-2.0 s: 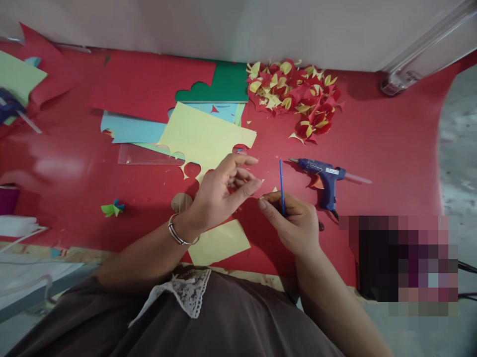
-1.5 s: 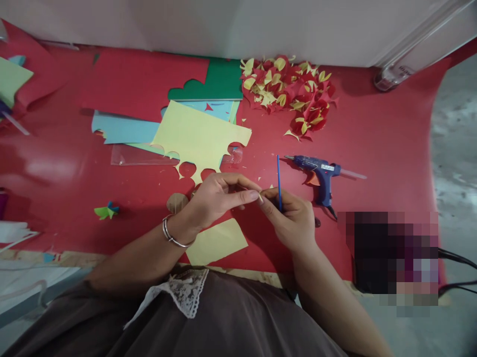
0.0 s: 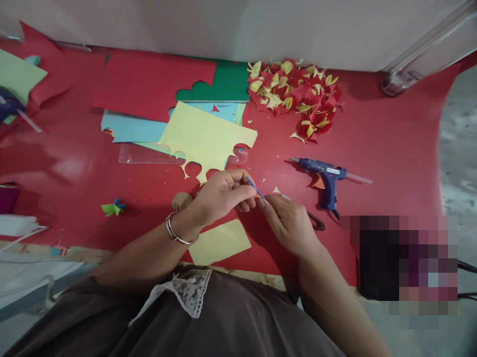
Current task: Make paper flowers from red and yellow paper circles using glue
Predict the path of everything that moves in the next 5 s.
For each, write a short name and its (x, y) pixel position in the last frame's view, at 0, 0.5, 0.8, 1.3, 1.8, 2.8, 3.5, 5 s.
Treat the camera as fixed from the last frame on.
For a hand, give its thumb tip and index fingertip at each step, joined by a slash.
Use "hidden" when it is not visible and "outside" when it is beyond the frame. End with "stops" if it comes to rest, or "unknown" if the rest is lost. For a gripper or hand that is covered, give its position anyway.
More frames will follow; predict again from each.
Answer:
thin blue stick: (259, 194) (258, 197) (258, 197) (263, 193) (263, 193) (254, 203) stops
left hand: (262, 192)/(254, 197) (270, 190)/(251, 197) (268, 190)/(250, 196) (266, 197)/(256, 193) (265, 199)/(255, 194) (267, 202)/(247, 205) (255, 200)/(247, 206) (252, 206)/(258, 190)
right hand: (260, 201)/(265, 218) (259, 203)/(258, 211) (261, 203)/(257, 205) (265, 201)/(260, 204) (264, 201)/(261, 203) (257, 209)/(257, 218) (258, 209)/(256, 214) (265, 208)/(268, 216)

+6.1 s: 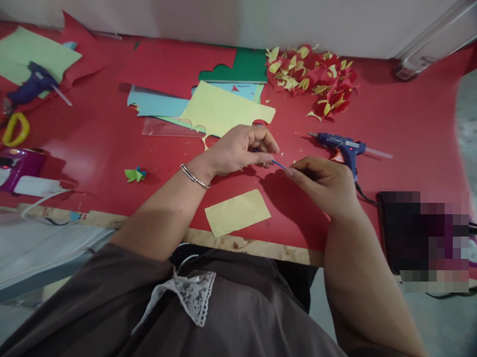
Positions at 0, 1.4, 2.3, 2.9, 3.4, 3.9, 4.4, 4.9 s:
thin blue stick: (280, 166) (282, 153) (280, 157) (282, 162) (281, 163) (285, 167) (290, 171) (287, 168)
red and yellow paper flower piece: hidden (244, 163) (244, 163) (244, 163) (260, 156) (284, 157) (287, 160) (288, 165)
tiny yellow paper scrap: hidden (264, 134) (264, 134) (264, 160) hidden hidden hidden hidden
left hand: (275, 162)/(276, 156) (264, 140)/(262, 128) (265, 137)/(260, 129) (253, 148)/(256, 146) (256, 152)/(259, 147) (286, 158)/(282, 152) (295, 161)/(284, 153) (298, 163)/(284, 153)
right hand: (284, 170)/(289, 177) (291, 165)/(293, 173) (289, 168)/(292, 176) (286, 172)/(290, 177) (286, 165)/(290, 169) stops

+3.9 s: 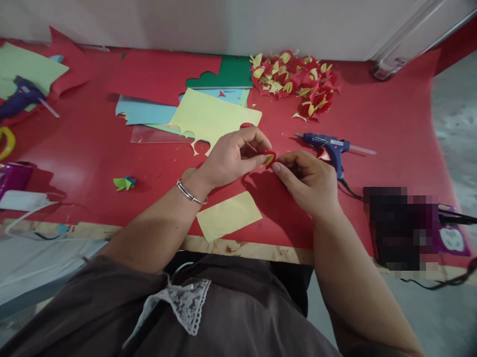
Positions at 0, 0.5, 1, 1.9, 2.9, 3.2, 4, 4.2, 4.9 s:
red and yellow paper flower piece: (269, 159) (272, 161) (273, 166) (264, 172) (270, 165) stops
left hand: (271, 160)/(268, 154) (279, 162)/(269, 155) (281, 164)/(269, 155) (264, 164)/(268, 157) (266, 155)/(265, 153) (263, 165)/(270, 168) stops
right hand: (272, 165)/(275, 167) (277, 165)/(278, 167) (279, 167)/(276, 168) (275, 175)/(268, 177) (277, 172)/(275, 168) (277, 168)/(280, 164) (277, 168)/(279, 167) stops

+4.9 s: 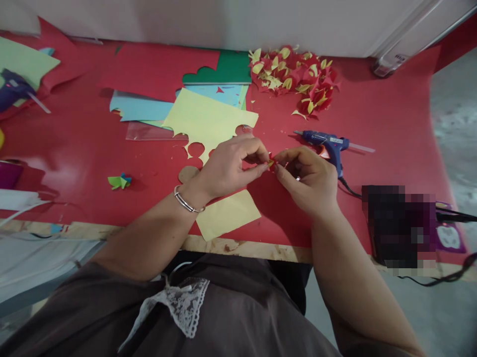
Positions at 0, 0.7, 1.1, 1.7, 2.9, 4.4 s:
red and yellow paper flower piece: (271, 162) (271, 164) (266, 167) (264, 168) (261, 168) (257, 162)
left hand: (265, 164)/(265, 167) (263, 166)/(264, 168) (258, 168)/(261, 171) (258, 171)/(260, 173) (253, 167)/(255, 167) (252, 164)/(253, 166)
right hand: (275, 166)/(276, 165) (274, 169)/(273, 167) (271, 172)/(267, 170) (270, 173)/(266, 175) (271, 166)/(267, 163) (277, 160)/(278, 169)

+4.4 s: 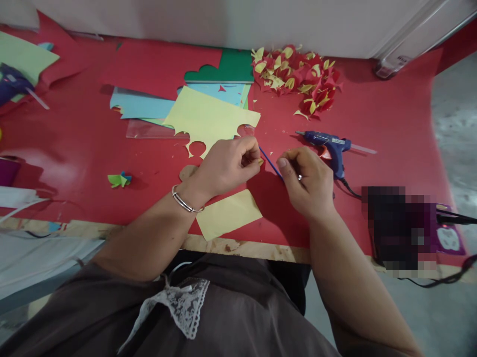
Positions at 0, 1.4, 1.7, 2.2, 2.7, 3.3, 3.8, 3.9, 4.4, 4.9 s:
thin blue stick: (274, 168) (285, 180) hidden hidden hidden (267, 157) stops
red and yellow paper flower piece: (260, 162) (272, 158) (272, 160) (273, 160) (270, 163) stops
left hand: (254, 164)/(255, 166) (266, 155)/(266, 158) (266, 157)/(267, 160) (266, 162)/(267, 165) (264, 163)/(266, 165) (263, 163)/(264, 166) stops
right hand: (280, 160)/(281, 169) (276, 162)/(279, 154) (273, 167)/(272, 159) (273, 168)/(272, 166) (273, 169)/(271, 166) (272, 167)/(270, 166) stops

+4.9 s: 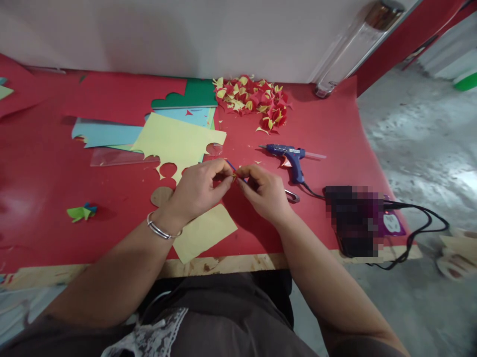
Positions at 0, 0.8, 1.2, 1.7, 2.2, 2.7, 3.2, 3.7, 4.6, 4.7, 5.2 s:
thin blue stick: (236, 172) (235, 171) (236, 171) (235, 170) (236, 168) (236, 168) (247, 177) stops
blue hot glue gun: (287, 154) (287, 154) (287, 154) (287, 154) (287, 154) (287, 154) (287, 154) (287, 153) (271, 158) stops
red and yellow paper flower piece: (234, 178) (233, 176) (235, 178) (234, 176) (234, 176) (232, 177) (213, 160) (223, 165) (225, 160) (227, 162) (229, 166)
left hand: (230, 178)/(229, 181) (228, 178)/(226, 181) (230, 177)/(230, 181) (230, 177)/(229, 181) (230, 176)/(229, 181) (228, 176)/(225, 181) (207, 161)/(207, 160) (221, 167)/(217, 166) (218, 164)/(219, 164) (219, 165)/(220, 166) (221, 167)/(222, 169)
right hand: (238, 179)/(236, 180) (236, 180)/(233, 179) (239, 179)/(235, 180) (239, 178)/(233, 180) (239, 179)/(233, 181) (237, 178)/(231, 180) (257, 166)/(254, 169) (287, 162)/(296, 161) (273, 173)/(285, 165) stops

